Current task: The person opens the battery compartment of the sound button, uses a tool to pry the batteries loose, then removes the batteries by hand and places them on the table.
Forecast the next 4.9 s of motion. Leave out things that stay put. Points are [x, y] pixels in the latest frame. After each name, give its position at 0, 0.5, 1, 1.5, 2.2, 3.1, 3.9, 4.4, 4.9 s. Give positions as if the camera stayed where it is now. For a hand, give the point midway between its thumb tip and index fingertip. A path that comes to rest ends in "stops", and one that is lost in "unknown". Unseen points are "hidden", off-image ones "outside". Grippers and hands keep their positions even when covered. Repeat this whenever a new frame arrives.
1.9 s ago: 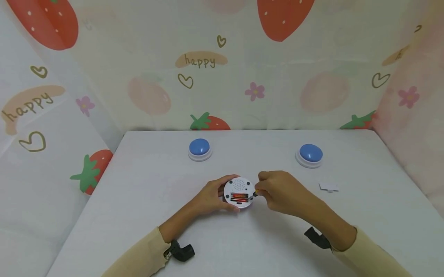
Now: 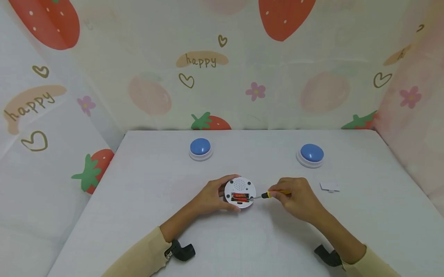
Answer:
yellow-handled screwdriver: [272, 194] [273, 194] [272, 194] [271, 194] [275, 192] [275, 193] [298, 198] [303, 206] [303, 211]
right hand: [264, 190] [264, 191] [263, 191] [262, 190] [264, 189] [266, 187] [287, 189] [292, 198] [294, 205]

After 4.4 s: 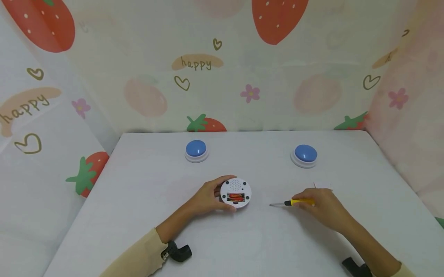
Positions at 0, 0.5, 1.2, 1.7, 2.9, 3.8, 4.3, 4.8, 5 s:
yellow-handled screwdriver: [294, 202] [295, 207] [294, 212] [287, 209] stops
red and black battery: [236, 195] [236, 195] [236, 195] [236, 195] [236, 196] [236, 196] [245, 189] [269, 179] [275, 179]
right hand: [287, 198] [289, 205] [287, 204] [265, 192] [239, 192] [241, 192] [247, 189] [269, 182] [275, 180]

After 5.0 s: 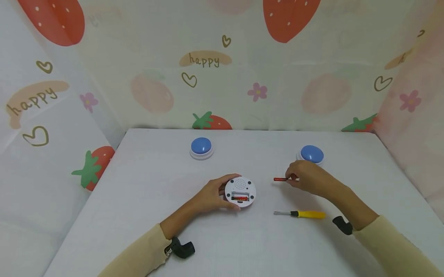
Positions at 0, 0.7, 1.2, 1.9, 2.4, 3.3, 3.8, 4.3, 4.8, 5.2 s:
red and black battery: [241, 199] [241, 199] [241, 199] [241, 199] [241, 199] [240, 199] [240, 198] [240, 196] [254, 192] [273, 190]
right hand: [280, 181] [284, 183] [283, 182] [257, 190] [244, 194] [240, 196] [240, 195] [239, 195] [254, 191] [272, 190]

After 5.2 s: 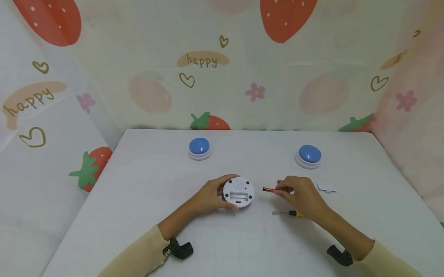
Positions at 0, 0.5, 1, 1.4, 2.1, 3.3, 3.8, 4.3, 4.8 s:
white and pink sound button: [239, 192] [239, 192] [239, 192] [239, 192] [239, 193] [243, 181] [247, 153] [247, 150] [247, 154]
red and black battery: [271, 190] [284, 189] [287, 189] [286, 188] hidden hidden [286, 188] stops
left hand: [234, 188] [234, 188] [234, 188] [235, 188] [235, 188] [238, 178] [242, 152] stops
right hand: [270, 190] [282, 188] [284, 186] [284, 186] [264, 190] [249, 177] [252, 149] stops

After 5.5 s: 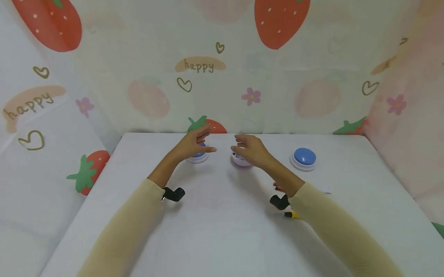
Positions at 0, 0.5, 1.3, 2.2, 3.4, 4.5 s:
blue and white sound button: [198, 153] [198, 153] [197, 149] [219, 166] [240, 193] [243, 189]
left hand: [212, 138] [195, 146] [196, 146] [214, 159] [231, 179] [238, 186]
right hand: [230, 142] [205, 151] [200, 153] [227, 163] [245, 186] [248, 189]

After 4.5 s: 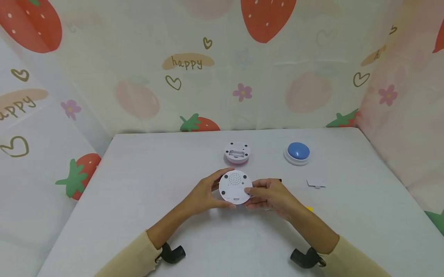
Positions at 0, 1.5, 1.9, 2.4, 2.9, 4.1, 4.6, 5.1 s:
right hand: [241, 186] [244, 188] [243, 186] [235, 186] [230, 195] [233, 200] [232, 197] [234, 197]

